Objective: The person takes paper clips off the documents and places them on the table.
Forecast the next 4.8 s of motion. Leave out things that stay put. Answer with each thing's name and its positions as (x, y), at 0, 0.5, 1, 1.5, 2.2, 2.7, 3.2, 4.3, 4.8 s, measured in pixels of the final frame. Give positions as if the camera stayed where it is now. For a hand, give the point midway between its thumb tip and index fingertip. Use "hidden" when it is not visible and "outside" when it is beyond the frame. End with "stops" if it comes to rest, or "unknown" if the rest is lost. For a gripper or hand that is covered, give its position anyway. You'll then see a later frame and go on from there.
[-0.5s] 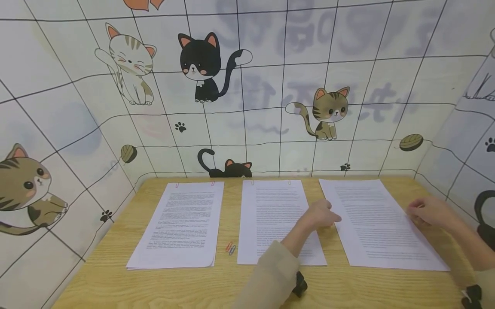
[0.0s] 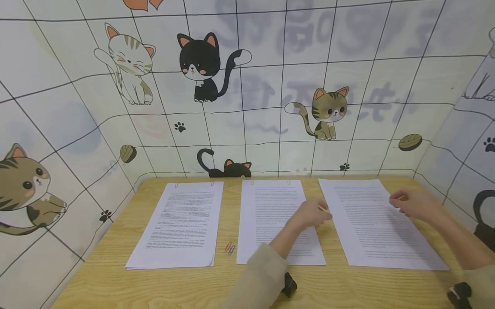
stack of printed pages: (277, 220) (277, 220) (277, 220) (277, 220) (277, 220) (276, 220) (275, 221) (282, 216) (287, 211)
yellow paper clip: (252, 183) (252, 183) (252, 183) (252, 183) (252, 183) (253, 182) (253, 182) (255, 176) (255, 166)
yellow paper clip: (290, 182) (290, 182) (290, 182) (290, 182) (290, 182) (290, 183) (291, 183) (292, 166) (298, 159)
left hand: (333, 214) (320, 209) (298, 203) (270, 202) (246, 205) (241, 210) (246, 212) (249, 210) (250, 201)
right hand: (395, 200) (376, 195) (353, 193) (332, 199) (316, 204) (312, 210) (311, 209) (310, 200) (318, 196)

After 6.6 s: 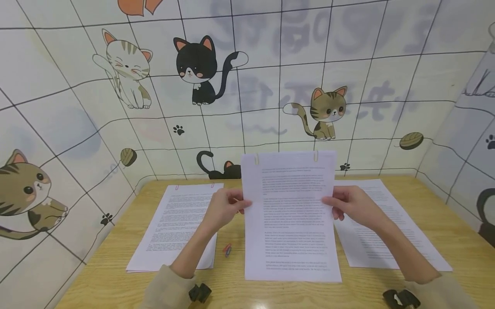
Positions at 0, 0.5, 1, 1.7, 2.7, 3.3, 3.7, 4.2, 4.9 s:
yellow paper clip: (258, 160) (255, 156) (250, 168) (247, 177) (230, 172) (233, 181) (235, 199) (230, 216) (224, 233)
yellow paper clip: (316, 156) (317, 154) (314, 160) (309, 165) (312, 162) (316, 157) stops
left hand: (253, 203) (248, 188) (242, 174) (246, 179) (230, 169) (237, 182) (238, 199) (234, 216) (227, 233)

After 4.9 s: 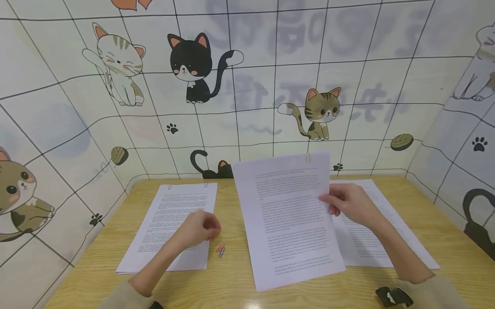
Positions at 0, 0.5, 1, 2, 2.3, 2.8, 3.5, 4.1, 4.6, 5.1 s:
stack of printed pages: (287, 219) (286, 220) (286, 219) (284, 221) (284, 221) (283, 221) (282, 224) (281, 225) (280, 229) (280, 231)
yellow paper clip: (219, 233) (217, 242) (217, 248) stops
yellow paper clip: (308, 158) (307, 159) (307, 159) (303, 162) (302, 162) (298, 166) (294, 170) (290, 175) (286, 181) (285, 182)
left hand: (221, 233) (219, 238) (220, 229) (242, 199) (250, 191) (262, 181) (281, 173) (284, 174) (287, 178) (286, 180)
right hand: (323, 199) (323, 200) (322, 200) (319, 203) (319, 204) (317, 204) (318, 208) (315, 208) stops

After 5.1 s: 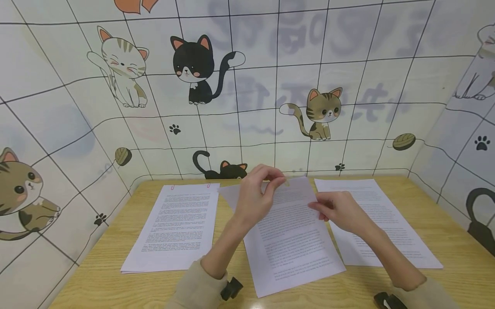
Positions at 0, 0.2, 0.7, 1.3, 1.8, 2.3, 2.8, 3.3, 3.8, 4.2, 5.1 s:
yellow paper clip: (287, 181) (286, 181) (278, 178) (271, 173) (258, 181) (244, 191) (232, 203) (224, 220) (221, 240) (218, 251) (218, 251)
left hand: (287, 179) (287, 180) (280, 175) (273, 170) (261, 179) (247, 189) (237, 201) (227, 217) (224, 237) (222, 248) (225, 237)

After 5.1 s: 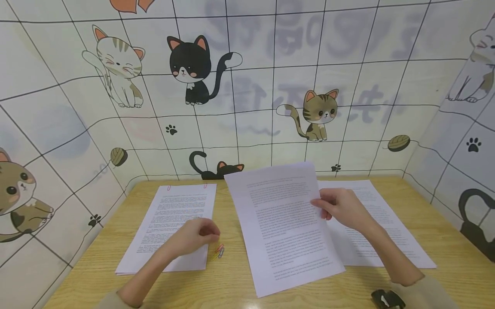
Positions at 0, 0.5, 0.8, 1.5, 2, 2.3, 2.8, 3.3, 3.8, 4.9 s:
stack of printed pages: (282, 226) (282, 223) (281, 222) (280, 212) (274, 207) (273, 205) (272, 210) (274, 216) stops
left hand: (222, 238) (232, 218) (239, 213) (243, 214) (239, 205) (240, 204) (240, 204) (242, 207) stops
right hand: (319, 208) (318, 206) (317, 205) (317, 200) (313, 198) (312, 200) (308, 201) (306, 205) (307, 209) (309, 209)

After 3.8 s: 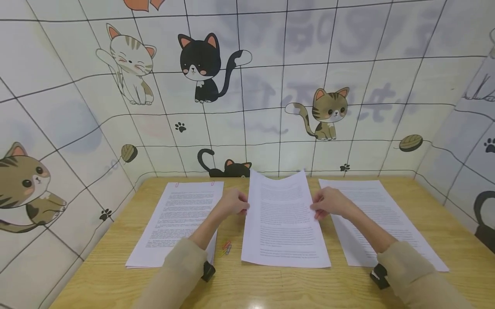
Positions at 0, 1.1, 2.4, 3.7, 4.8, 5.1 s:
left hand: (251, 207) (248, 207) (219, 201) (176, 209) (157, 220) (156, 217)
right hand: (315, 209) (317, 209) (288, 195) (236, 209) (220, 219) (218, 218)

